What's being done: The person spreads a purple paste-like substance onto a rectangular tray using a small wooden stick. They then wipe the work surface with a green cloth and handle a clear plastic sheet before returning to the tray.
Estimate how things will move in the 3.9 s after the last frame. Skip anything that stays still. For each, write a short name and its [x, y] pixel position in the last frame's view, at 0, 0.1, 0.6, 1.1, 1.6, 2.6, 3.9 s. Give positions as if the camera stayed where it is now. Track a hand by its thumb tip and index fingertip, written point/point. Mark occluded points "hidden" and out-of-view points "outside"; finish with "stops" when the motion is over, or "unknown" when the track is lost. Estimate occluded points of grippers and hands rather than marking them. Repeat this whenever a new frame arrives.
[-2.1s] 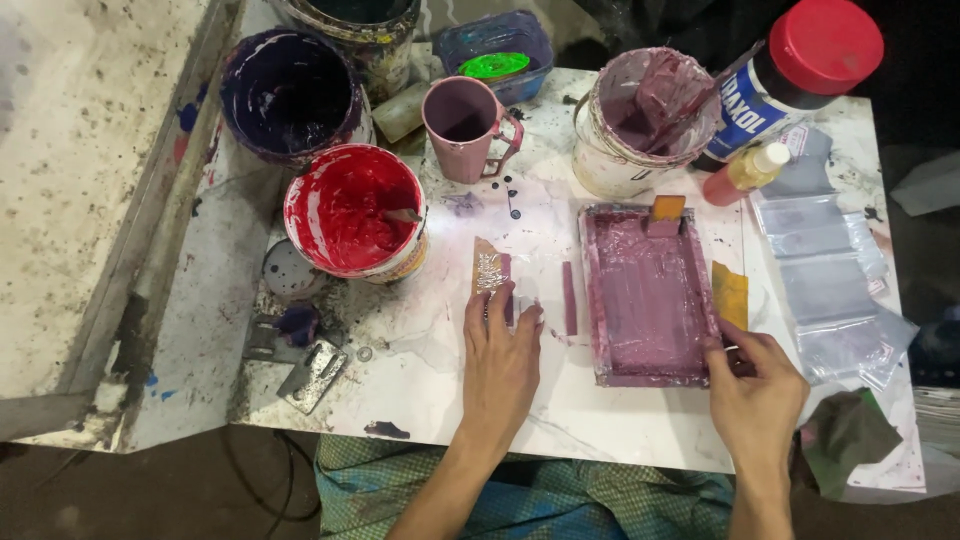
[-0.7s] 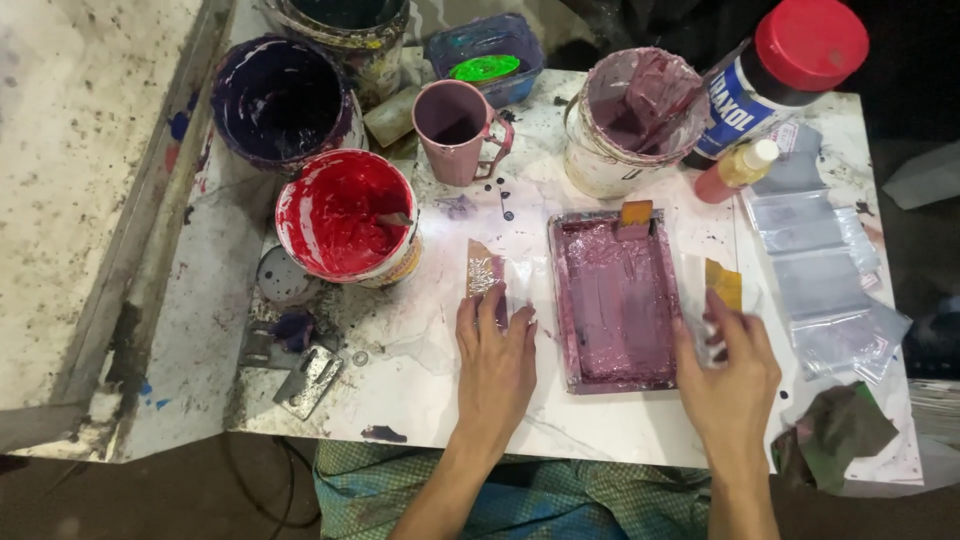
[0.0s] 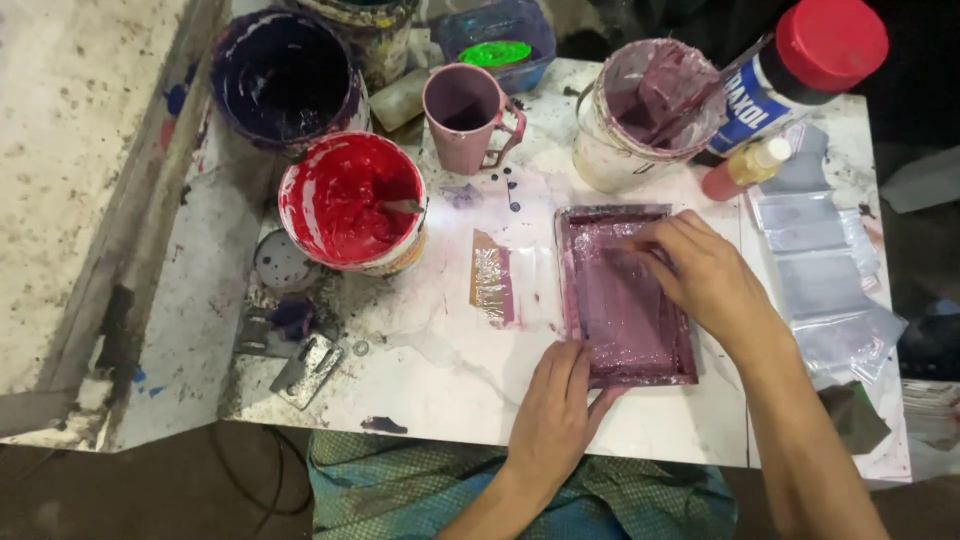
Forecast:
small wooden squeegee: [633, 246] [621, 242] [630, 332] [619, 342] [644, 333] [637, 250] [642, 270]
right hand: [643, 262]/[636, 246] [633, 261]/[628, 243] [659, 352]/[631, 324] [654, 379]/[624, 339] [676, 357]/[648, 322] [649, 254]/[642, 231] [647, 273]/[639, 252]

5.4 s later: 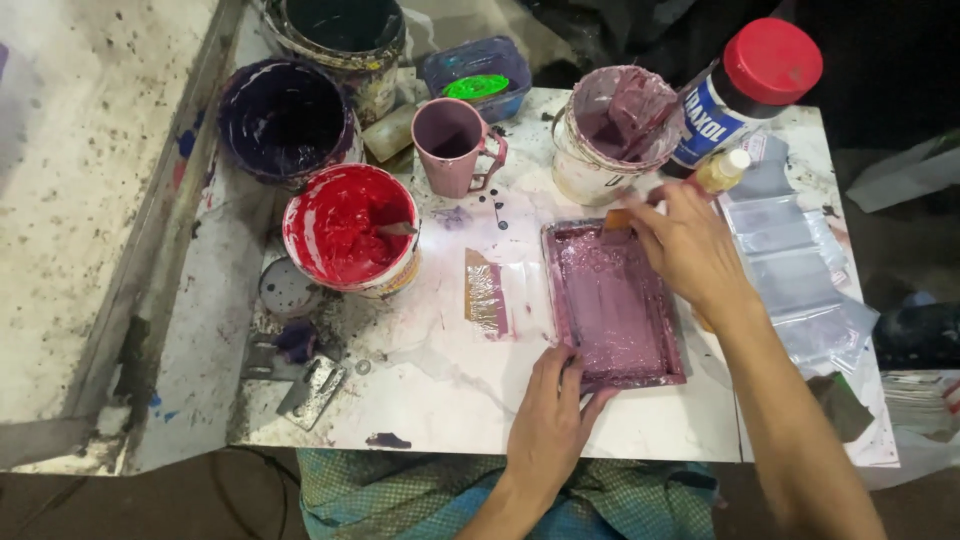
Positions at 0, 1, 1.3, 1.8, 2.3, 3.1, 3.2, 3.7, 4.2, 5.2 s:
rectangular purple-inked screen tray: [610, 305] [607, 311] [638, 315] [752, 346] [643, 299] [649, 298] stops
small wooden squeegee: [618, 225] [661, 222] [661, 222] [661, 222] [661, 222] [661, 222] [661, 222] [666, 208] [673, 241] [660, 218]
clear plastic sheet with purple stripes: [526, 299] [522, 310] [539, 308] [565, 298] [550, 305] [551, 307] [551, 307] [552, 299] stops
left hand: [615, 389]/[582, 355] [481, 331]/[474, 295] [478, 328]/[469, 292] [463, 322]/[464, 285] [462, 326]/[462, 291] [463, 328]/[461, 293] [462, 327]/[460, 292] [613, 391]/[615, 368] [515, 351]/[497, 323] [460, 327]/[451, 288]
right hand: [640, 226]/[625, 199] [560, 387]/[670, 323] [616, 393]/[722, 325] [712, 420]/[841, 379] [606, 366]/[709, 309] [601, 364]/[706, 316] [599, 365]/[706, 316] [692, 244]/[690, 196] [686, 256]/[684, 237] [624, 344]/[726, 273]

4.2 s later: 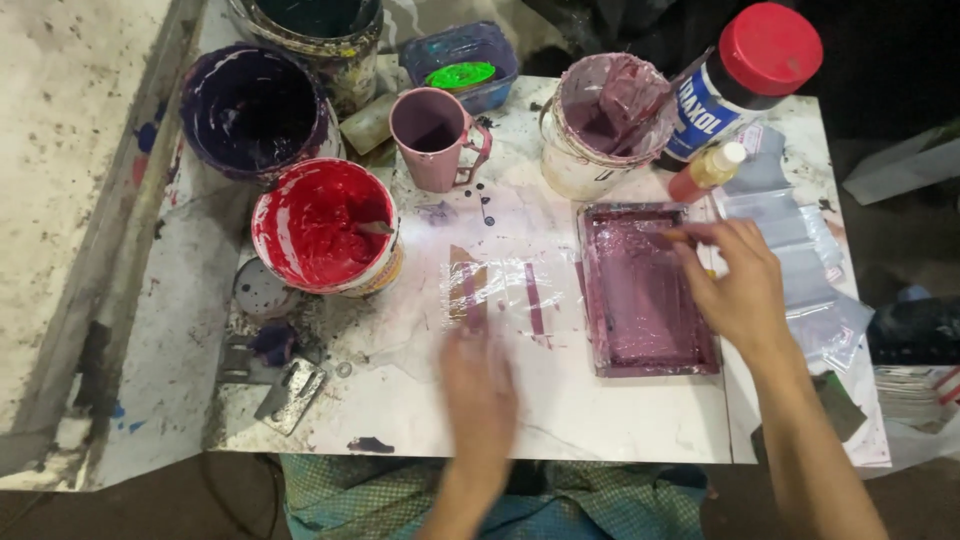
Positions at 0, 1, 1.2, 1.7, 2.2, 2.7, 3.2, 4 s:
small wooden squeegee: [666, 237] [653, 213] [653, 213] [653, 213] [653, 213] [651, 207] [659, 231] [652, 257]
left hand: [502, 351]/[484, 321] [446, 326]/[436, 286] [446, 326]/[439, 289] [442, 326]/[439, 289] [442, 333]/[443, 286] [499, 348]/[510, 316] [655, 375]/[606, 318] [648, 373]/[601, 320]
right hand: [680, 253]/[677, 232] [614, 343]/[720, 270] [595, 367]/[705, 295] [600, 367]/[700, 294] [601, 365]/[701, 292] [677, 252]/[670, 208] [666, 244]/[661, 226] [672, 281]/[646, 249]

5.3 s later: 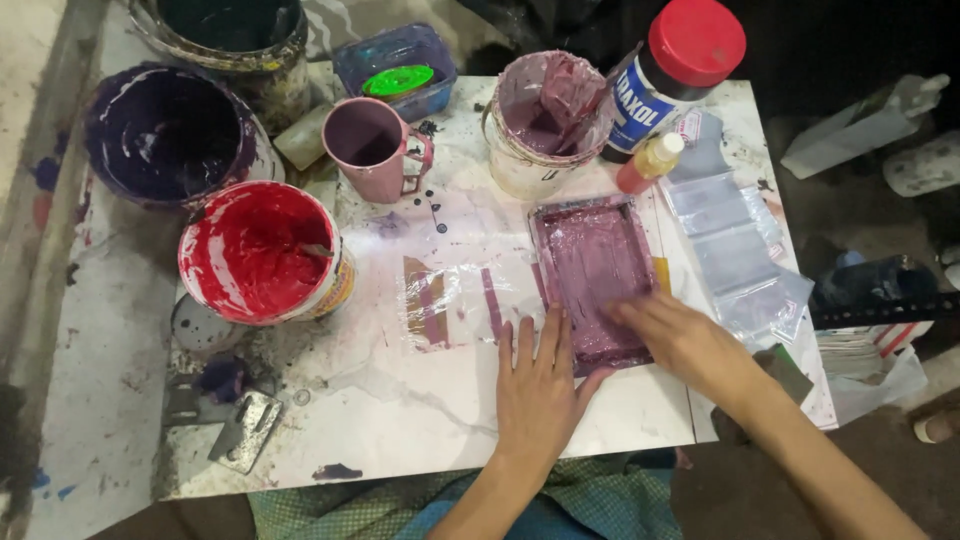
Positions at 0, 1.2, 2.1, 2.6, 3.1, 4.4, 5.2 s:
small wooden squeegee: [614, 312] [615, 333] [628, 270] [646, 329] [619, 232] [583, 273] [617, 236]
right hand: [645, 337]/[616, 307] [642, 353]/[611, 330] [646, 281]/[633, 256] [662, 333]/[641, 316] [626, 243]/[624, 223] [603, 280]/[583, 273] [624, 246]/[622, 228]

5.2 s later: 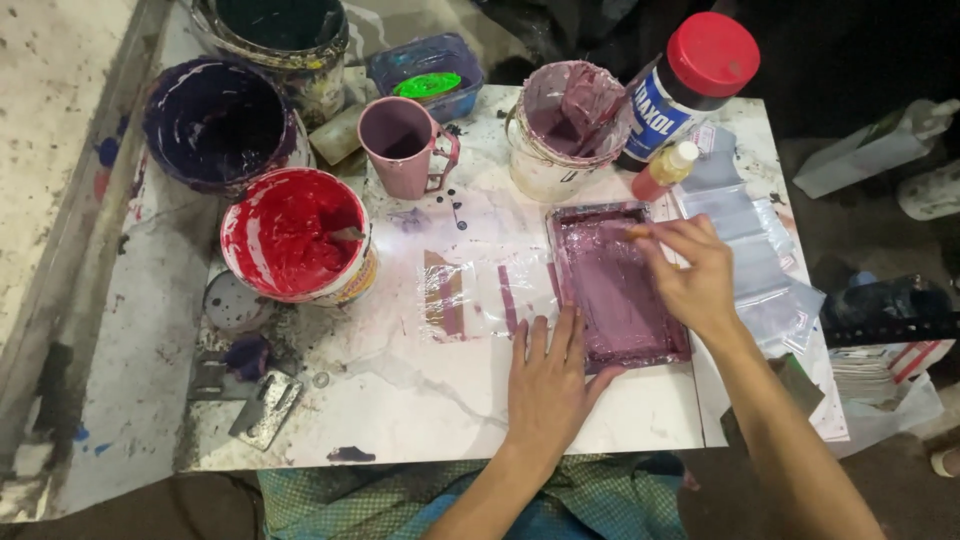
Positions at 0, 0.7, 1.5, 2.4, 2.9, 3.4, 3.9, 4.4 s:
rectangular purple-inked screen tray: [617, 287] [616, 289] [617, 288] [613, 294] [630, 296] [642, 248] [570, 123] [591, 123]
small wooden squeegee: [631, 235] [658, 221] [634, 217] [583, 34] stops
clear plastic sheet with purple stripes: [516, 293] [516, 293] [516, 293] [513, 303] [524, 305] [527, 311] [529, 309] [539, 305]
left hand: [620, 366]/[574, 314] [620, 367]/[574, 317] [621, 368]/[575, 315] [428, 325]/[420, 293] [423, 330]/[419, 294] [424, 332]/[418, 298] [424, 326]/[418, 294] [429, 321]/[427, 289]
right hand: [639, 246]/[636, 228] [675, 233]/[672, 217] [653, 225]/[643, 217] [566, 378]/[680, 309] [610, 377]/[703, 310] [618, 361]/[740, 261] [507, 204]/[631, 130] [645, 320]/[651, 317]

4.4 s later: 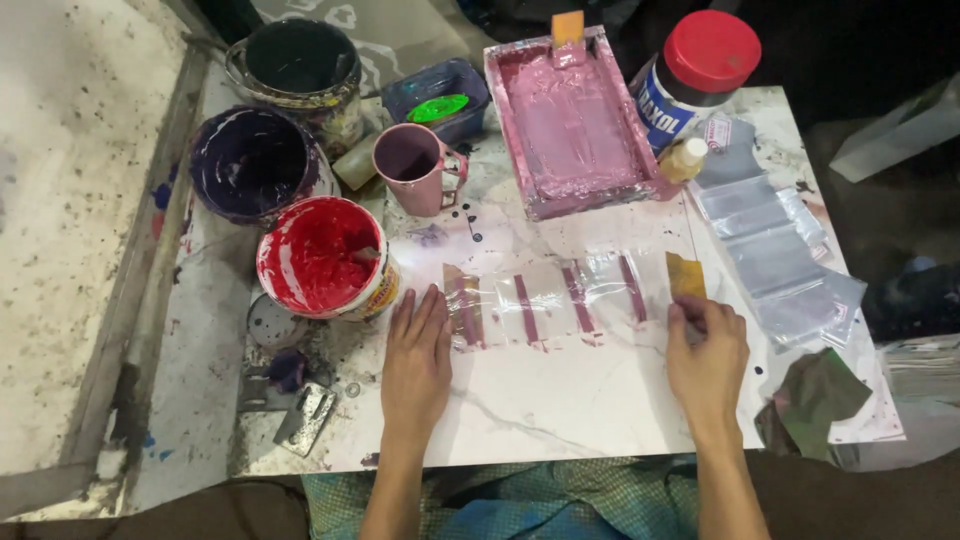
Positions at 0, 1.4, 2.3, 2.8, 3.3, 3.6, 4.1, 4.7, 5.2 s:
clear plastic sheet with purple stripes: [558, 301] [582, 297] hidden hidden hidden hidden hidden hidden hidden
dark green cloth: [813, 402] [676, 388] [659, 396] [663, 380] [600, 296] [636, 306] [624, 320] [583, 320] [611, 332]
left hand: [451, 322]/[448, 293] [479, 332]/[477, 316] unknown
right hand: [669, 310]/[676, 306] [641, 418]/[647, 407] [634, 409]/[648, 410] [635, 405]/[647, 394] [543, 353]/[567, 293] [595, 357]/[604, 305] [604, 364]/[610, 320] [574, 349]/[569, 301] [592, 354]/[596, 306]

